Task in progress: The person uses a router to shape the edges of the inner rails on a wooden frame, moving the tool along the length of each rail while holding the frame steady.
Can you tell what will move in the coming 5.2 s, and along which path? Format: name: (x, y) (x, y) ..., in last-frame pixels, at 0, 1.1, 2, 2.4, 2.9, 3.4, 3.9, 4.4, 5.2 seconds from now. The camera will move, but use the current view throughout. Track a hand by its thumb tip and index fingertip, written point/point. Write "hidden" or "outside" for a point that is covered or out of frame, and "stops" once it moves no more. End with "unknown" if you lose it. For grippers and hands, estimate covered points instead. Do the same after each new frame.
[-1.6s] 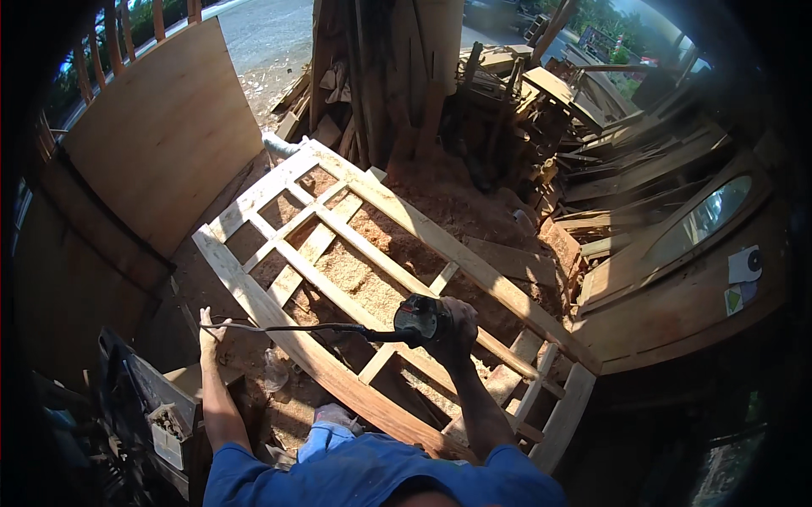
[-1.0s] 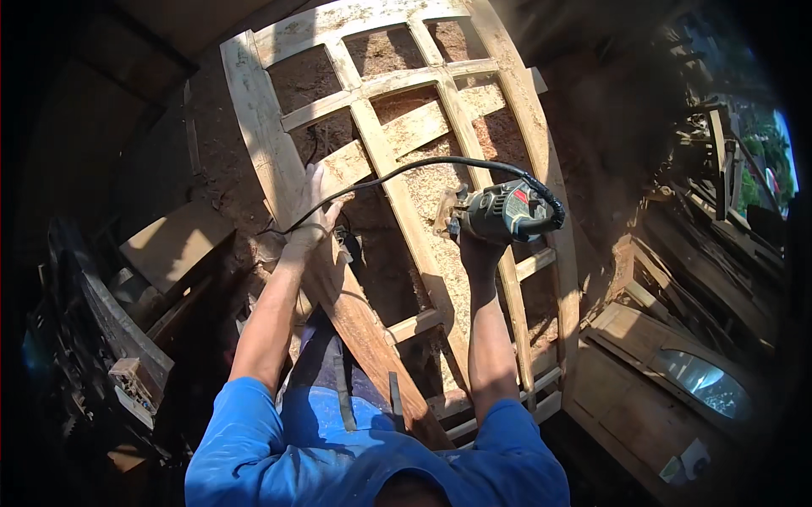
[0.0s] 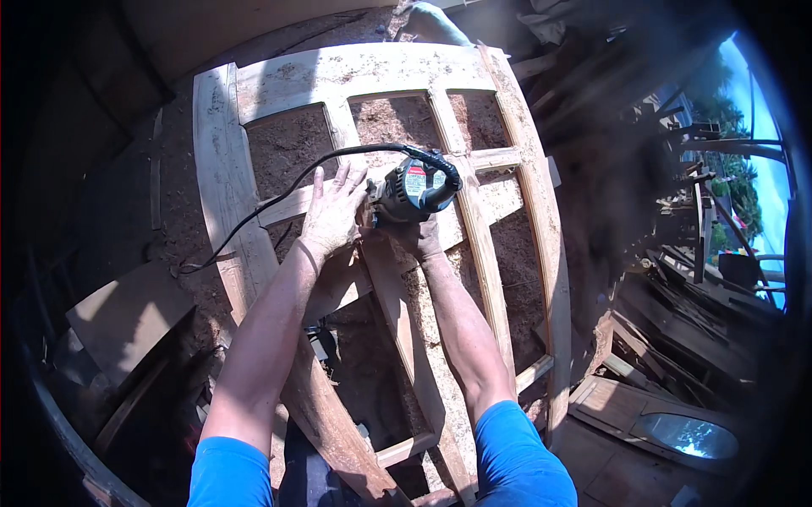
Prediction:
corded handheld trim router: (411, 191) (398, 193) (435, 251) (425, 212) (420, 230) (445, 281) (424, 233) (432, 277) (434, 288)
left hand: (360, 233)/(365, 180) (350, 215)/(361, 183) (377, 275)/(386, 233) (364, 248)/(371, 200) (365, 261)/(370, 217) (384, 299)/(392, 258) (367, 268)/(368, 224) (378, 305)/(384, 262) (382, 317)/(387, 274)
right hand: (373, 220)/(380, 194) (393, 204)/(385, 192) (408, 260)/(408, 239) (387, 235)/(392, 209) (385, 254)/(390, 225) (405, 293)/(410, 269) (388, 260)/(389, 235) (399, 295)/(406, 267) (395, 313)/(408, 279)

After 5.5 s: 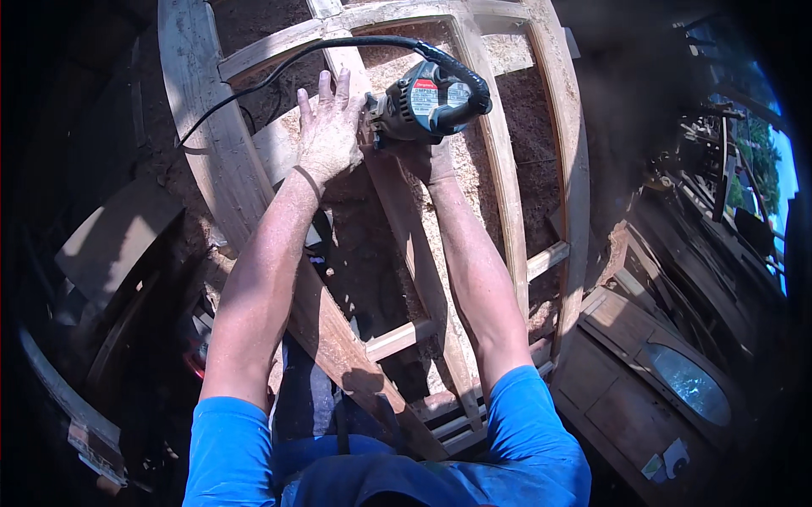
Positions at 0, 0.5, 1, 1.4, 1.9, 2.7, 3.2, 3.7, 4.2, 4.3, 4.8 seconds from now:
corded handheld trim router: (416, 105) (414, 127) (453, 240) (445, 209) (409, 108) (459, 286) (454, 257) (436, 193) (435, 235) (440, 253) (462, 316)
left hand: (347, 147)/(356, 95) (349, 158)/(355, 115) (394, 239)/(403, 193) (380, 225)/(390, 170) (350, 158)/(351, 112) (406, 277)/(415, 233) (403, 254)/(406, 211) (376, 220)/(382, 167) (369, 250)/(385, 207) (380, 264)/(397, 226) (414, 298)/(419, 260)
right hand: (374, 142)/(392, 101) (379, 162)/(400, 119) (413, 241)/(430, 200) (408, 215)/(422, 178) (390, 142)/(403, 112) (441, 264)/(444, 244) (420, 256)/(436, 225) (409, 204)/(429, 171) (416, 245)/(442, 216) (425, 259)/(452, 233) (447, 314)/(475, 293)

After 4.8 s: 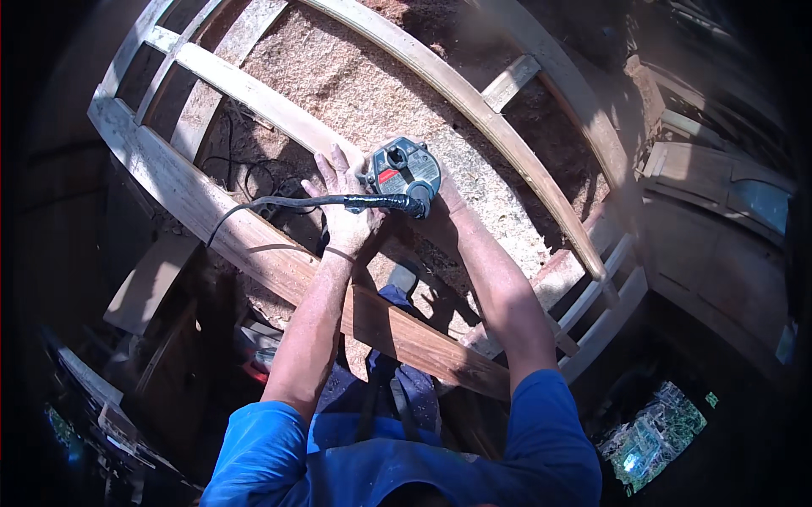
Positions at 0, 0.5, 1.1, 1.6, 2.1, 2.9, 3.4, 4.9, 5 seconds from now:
corded handheld trim router: (402, 176) (370, 142) (293, 123) (399, 198) (397, 207) (304, 131) (394, 199) (398, 174) (407, 179)
left hand: (381, 198)/(353, 153) (351, 178)/(321, 133) (315, 178)/(296, 177) (390, 231)/(364, 240) (356, 234)/(338, 245) (324, 188)/(304, 181) (393, 231)/(366, 241) (387, 218)/(373, 194) (390, 222)/(378, 196)
right hand: (387, 184)/(391, 138) (357, 146)/(355, 110) (318, 130)/(319, 97) (414, 205)/(422, 170) (407, 208)/(412, 168) (343, 129)/(340, 112) (409, 210)/(423, 175) (409, 200)/(414, 170) (414, 206)/(419, 177)

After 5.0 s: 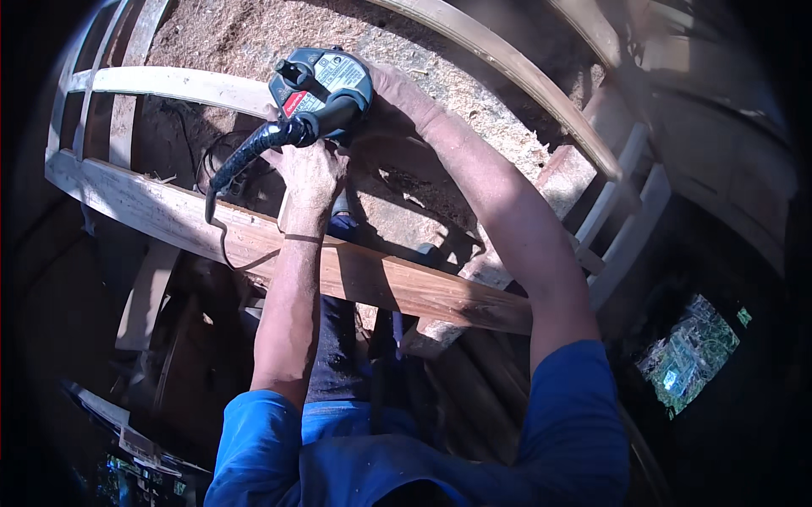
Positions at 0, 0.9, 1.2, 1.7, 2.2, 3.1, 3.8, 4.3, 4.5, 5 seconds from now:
corded handheld trim router: (321, 94) (522, 174) (507, 158) (408, 93) (514, 159) (546, 196) (466, 151) (518, 189) (538, 204) (559, 226)
left hand: (339, 152)/(318, 128) (476, 195)/(451, 147) (457, 180)/(428, 139) (385, 155)/(345, 120) (469, 187)/(447, 146) (500, 206)/(484, 169) (427, 179)/(401, 137) (471, 199)/(453, 159) (489, 200)/(474, 171) (516, 218)/(521, 194)
right hand: (341, 122)/(335, 86) (474, 168)/(479, 130) (465, 155)/(469, 114) (402, 137)/(401, 90) (490, 181)/(495, 133) (526, 206)/(526, 155) (462, 174)/(446, 142) (530, 162)/(505, 160) (553, 182)/(532, 174) (569, 210)/(554, 184)

